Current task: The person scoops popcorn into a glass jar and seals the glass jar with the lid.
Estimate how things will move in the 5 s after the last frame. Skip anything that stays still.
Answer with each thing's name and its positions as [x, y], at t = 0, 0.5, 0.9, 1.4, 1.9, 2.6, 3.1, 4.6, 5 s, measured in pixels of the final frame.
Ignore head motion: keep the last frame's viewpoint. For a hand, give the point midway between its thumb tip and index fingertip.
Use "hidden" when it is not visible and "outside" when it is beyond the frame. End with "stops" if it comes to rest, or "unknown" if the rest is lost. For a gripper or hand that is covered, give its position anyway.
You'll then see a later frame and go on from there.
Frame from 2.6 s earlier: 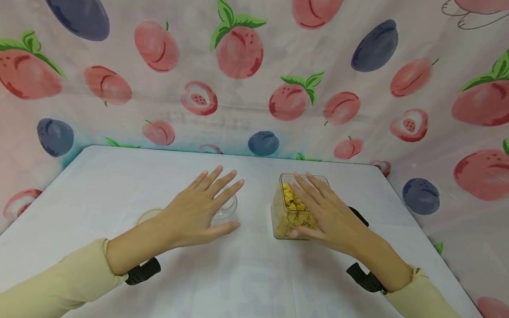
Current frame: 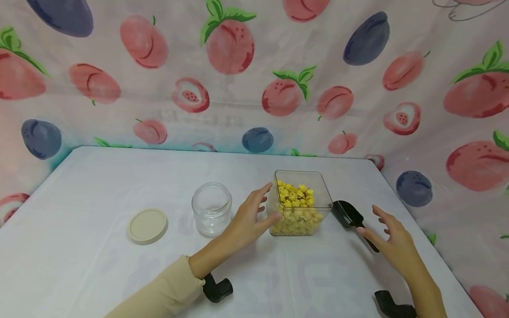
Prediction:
black plastic scoop: [352, 217] [352, 217] [354, 217] [354, 215] [354, 209] [360, 207] [358, 190] [340, 183] [335, 182]
right hand: [366, 216] [368, 234] [371, 241] [372, 240] [375, 231] [379, 207] [383, 178] [367, 171] [356, 171]

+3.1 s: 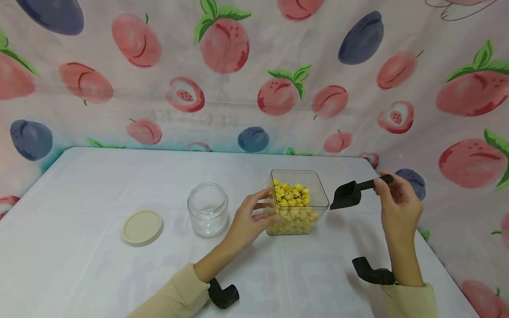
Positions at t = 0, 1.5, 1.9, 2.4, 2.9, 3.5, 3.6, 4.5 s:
black plastic scoop: [353, 192] [336, 187] [331, 186] [325, 187] [319, 186] stops
right hand: [378, 177] [362, 171] [351, 170] [341, 169] [325, 169] [319, 172] [322, 170] [331, 175]

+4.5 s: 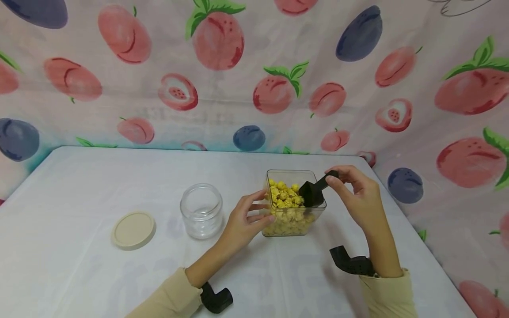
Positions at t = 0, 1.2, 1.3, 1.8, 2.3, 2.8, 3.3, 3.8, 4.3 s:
right hand: [329, 175] [344, 181] [346, 183] [346, 189] [336, 190] [336, 192] [331, 189] [332, 185] [332, 182]

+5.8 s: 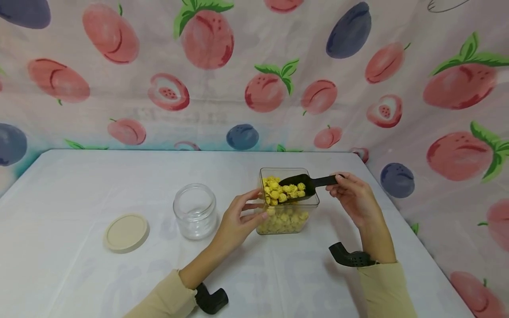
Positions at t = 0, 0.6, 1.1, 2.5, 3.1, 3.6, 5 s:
black plastic scoop: [309, 184] [298, 186] [306, 181] [304, 171] [291, 170] [271, 174] [240, 189]
scoopful of yellow popcorn: [289, 192] [280, 193] [284, 186] [280, 173] [268, 172] [248, 175] [218, 192]
left hand: [266, 201] [266, 200] [265, 201] [256, 190] [206, 191] [181, 199] [183, 205]
right hand: [334, 177] [323, 179] [329, 178] [333, 171] [323, 171] [303, 174] [270, 186]

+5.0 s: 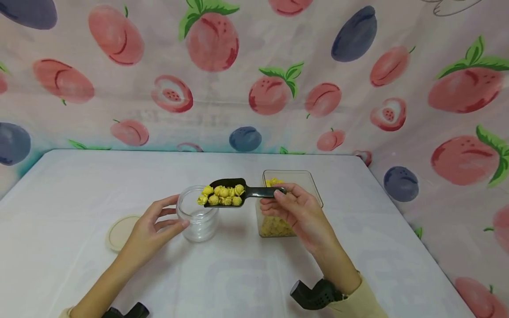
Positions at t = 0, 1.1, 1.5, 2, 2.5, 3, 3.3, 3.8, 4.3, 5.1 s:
black plastic scoop: [244, 192] [239, 194] [239, 193] [238, 191] [241, 189] [264, 181] [274, 179] [296, 170] [311, 166] [317, 177]
scoopful of yellow popcorn: [222, 195] [216, 198] [221, 199] [204, 201] [202, 228] stops
left hand: [187, 208] [187, 208] [187, 208] [186, 207] [186, 207] [183, 203] [184, 204] [206, 211] [252, 208] [268, 198]
right hand: [275, 189] [269, 193] [271, 191] [269, 189] [273, 186] [299, 175] [312, 171] [335, 164] [348, 161] [336, 169]

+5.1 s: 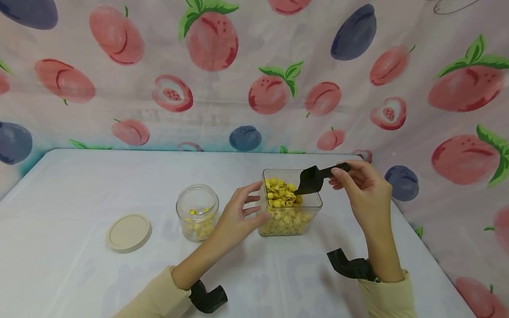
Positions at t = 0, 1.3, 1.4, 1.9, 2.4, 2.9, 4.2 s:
black plastic scoop: [317, 177] [307, 182] [307, 182] [306, 181] [306, 181] [302, 179] [303, 185]

